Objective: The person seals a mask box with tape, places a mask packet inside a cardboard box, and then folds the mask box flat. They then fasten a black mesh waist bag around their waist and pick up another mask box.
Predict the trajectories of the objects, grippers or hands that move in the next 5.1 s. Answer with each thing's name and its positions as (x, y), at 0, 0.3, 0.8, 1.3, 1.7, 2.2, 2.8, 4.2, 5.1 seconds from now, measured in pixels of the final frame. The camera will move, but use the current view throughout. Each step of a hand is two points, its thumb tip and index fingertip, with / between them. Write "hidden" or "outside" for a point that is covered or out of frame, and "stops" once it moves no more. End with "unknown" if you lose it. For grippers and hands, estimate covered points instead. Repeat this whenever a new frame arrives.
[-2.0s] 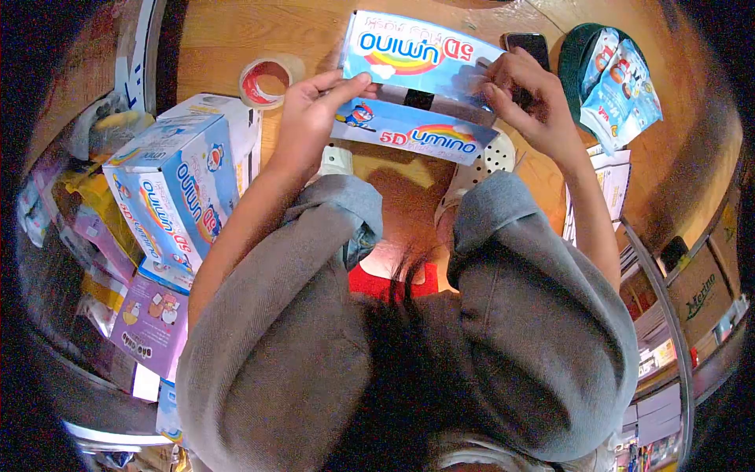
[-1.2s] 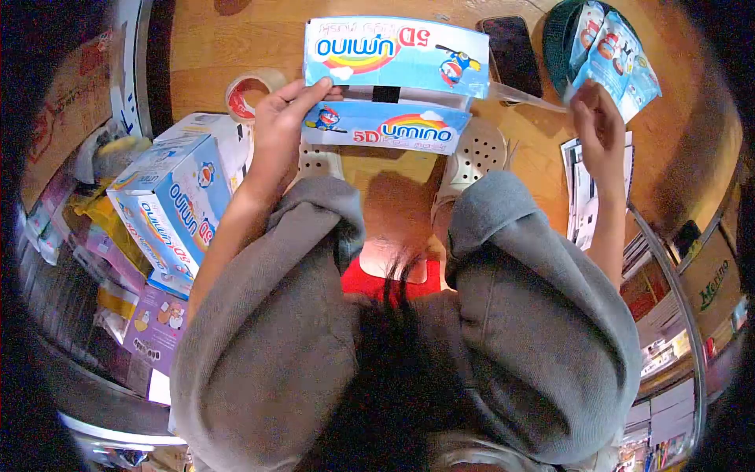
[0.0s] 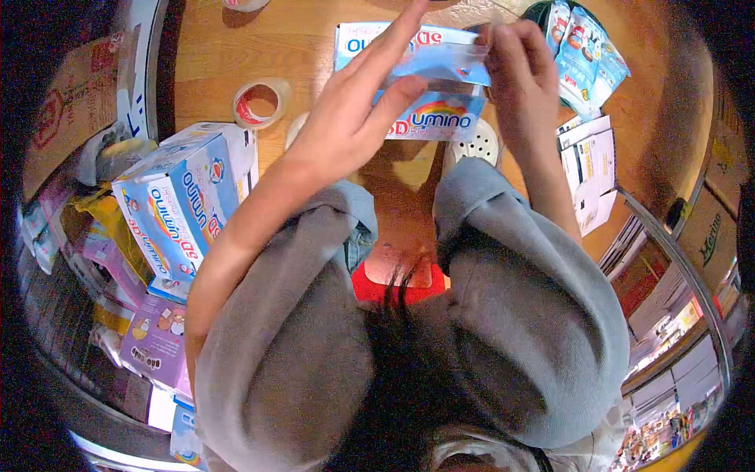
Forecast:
strip of clear tape: (454, 57) (386, 44) hidden hidden hidden (424, 31) outside hidden hidden
left hand: (437, 65)/(442, 21) (430, 14)/outside (485, 59)/(483, 4) unknown
right hand: (504, 36)/(493, 38) (426, 24)/(394, 29) (482, 8)/outside outside outside (446, 22)/(421, 9) outside outside (440, 127)/(422, 110)

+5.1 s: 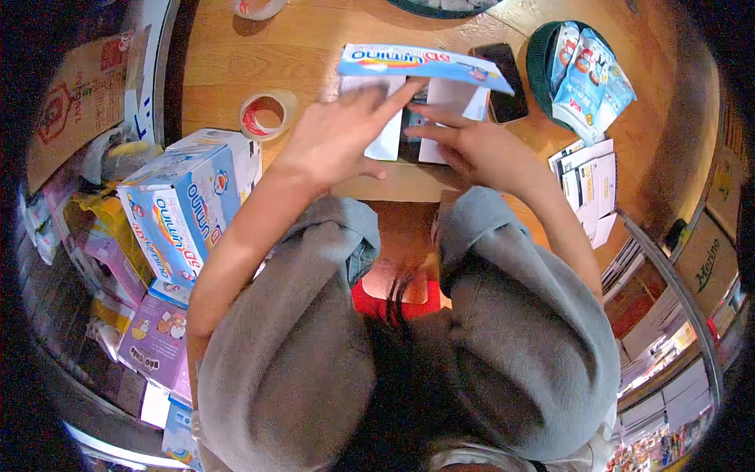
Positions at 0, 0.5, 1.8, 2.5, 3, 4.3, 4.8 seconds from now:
blue Umino 5D mask box: (415, 118) (429, 113) (398, 109) (409, 110) (396, 107) (471, 104) (468, 107)
bunch of blue and grey mask packets: hidden (416, 109) (385, 87) (370, 105) (498, 76) (619, 109) (597, 87)
left hand: (389, 164)/(413, 98) (377, 103)/(371, 82) (325, 111)/(323, 46) (313, 99)/(316, 62) (316, 72)/(318, 43) (474, 106)/(452, 23) (446, 87)/(461, 60)
right hand: (442, 154)/(425, 136) (498, 145)/(515, 136) (385, 112)/(386, 101) (401, 105)/(404, 103) (522, 69)/(518, 47) (652, 111)/(626, 97) (598, 78)/(606, 60)

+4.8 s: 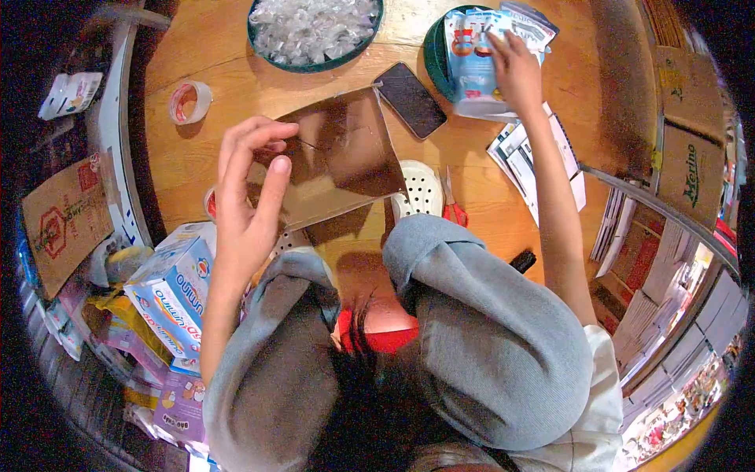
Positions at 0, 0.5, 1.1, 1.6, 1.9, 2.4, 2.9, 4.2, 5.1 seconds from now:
blue Umino 5D mask box: (336, 153) (317, 165) (328, 161) (323, 154) (321, 156) (343, 147) (346, 150) (354, 153) (347, 156)
bunch of blue and grey mask packets: (493, 61) (482, 55) (479, 71) stops
left hand: (286, 159)/(291, 132) (261, 152)/(269, 146) (310, 168)/(310, 168) (337, 120)/(336, 118) (339, 126)/(337, 125) (331, 126)/(328, 125) (329, 125)/(327, 126) (345, 142)/(339, 120) (347, 137)/(351, 116)
right hand: (490, 52)/(490, 30) (466, 54)/(473, 30) (397, 121)/(387, 107) (395, 103)/(387, 92) (357, 138)/(349, 141) (368, 126)/(365, 118) (352, 125)/(356, 115) (363, 122)/(357, 114) (387, 138)/(361, 124)

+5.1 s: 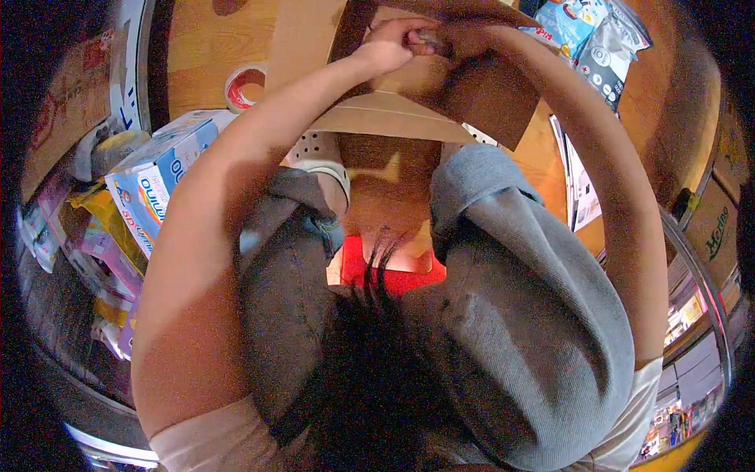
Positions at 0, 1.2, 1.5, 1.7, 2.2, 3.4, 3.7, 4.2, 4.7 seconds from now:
blue Umino 5D mask box: (413, 68) (404, 75) (402, 74) (402, 73) (403, 78) (395, 84) stops
left hand: (425, 48)/(436, 28) (400, 65)/(420, 57) (393, 72)/(404, 66) (391, 76)/(403, 69) (424, 49)/(421, 30) (392, 78)/(394, 74) (390, 81)/(392, 78) (396, 84)/(403, 81) (416, 87)/(412, 82)
right hand: (459, 65)/(434, 43) (444, 61)/(422, 42) (435, 58)/(414, 39) (436, 58)/(415, 39) (434, 56)/(416, 39) (419, 48)/(406, 36) (417, 48)/(405, 36) (413, 42)/(403, 32) (406, 41)/(398, 33)

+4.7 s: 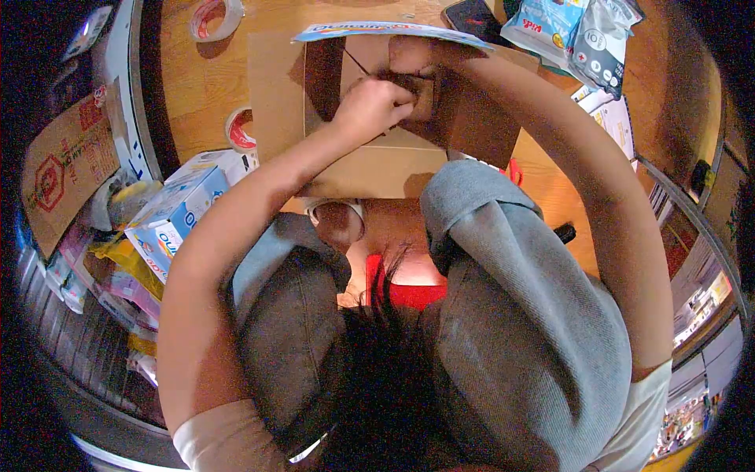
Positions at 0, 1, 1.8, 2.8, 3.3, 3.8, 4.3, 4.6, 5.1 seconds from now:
blue Umino 5D mask box: (389, 111) (385, 114) (388, 101) (380, 89) stops
strip of clear tape: (413, 79) (409, 78) (410, 77) (351, 48) (332, 52) (336, 59) hidden hidden hidden
left hand: (410, 106)/(405, 102) (398, 86)/(386, 79) (410, 50)/(397, 37) (329, 83)/(348, 28) (321, 77)/(317, 57) (318, 57)/(322, 68) (148, 85)/(177, 81) (130, 101)/(156, 94) (195, 98)/(201, 84)
right hand: (392, 59)/(383, 51) (393, 55)/(387, 50) (423, 138)/(415, 132) (349, 66)/(338, 74) (345, 65)/(350, 62) (346, 61)/(345, 50) outside outside outside

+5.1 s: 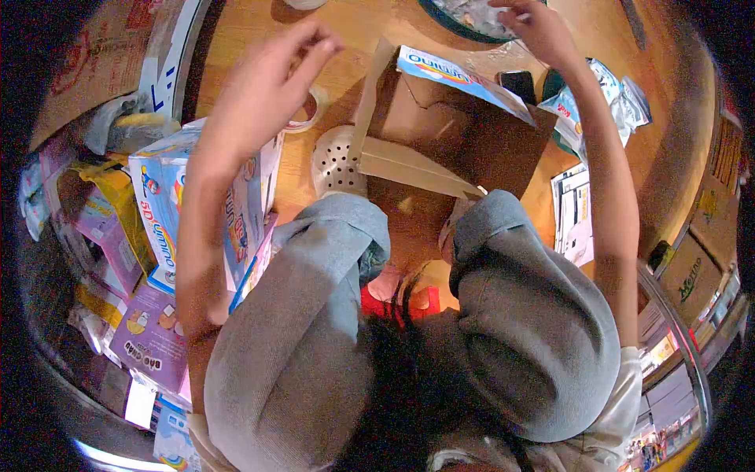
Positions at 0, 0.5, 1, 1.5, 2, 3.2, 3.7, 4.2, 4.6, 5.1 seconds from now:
blue Umino 5D mask box: (451, 120) (454, 126) (441, 118) (432, 117) (439, 136) (415, 162) (459, 74) (482, 79) (491, 95) (488, 95)
left hand: (333, 51)/(329, 42) (382, 96)/(355, 74) (438, 122)/(413, 108) (427, 108)/(442, 98) (439, 215)/(446, 136) (357, 93)/(358, 72) (312, 31)/(311, 35) (468, 163)/(511, 113) (454, 169)/(481, 158) (460, 203)/(461, 198)
right hand: (498, 14)/(495, 5) (528, 112)/(518, 97) (512, 111)/(499, 105) (492, 122)/(485, 102) (496, 112)/(486, 95) (530, 159)/(518, 70) (554, 115)/(549, 98) (536, 106)/(547, 101) (533, 97)/(544, 97) (531, 95)/(533, 83)

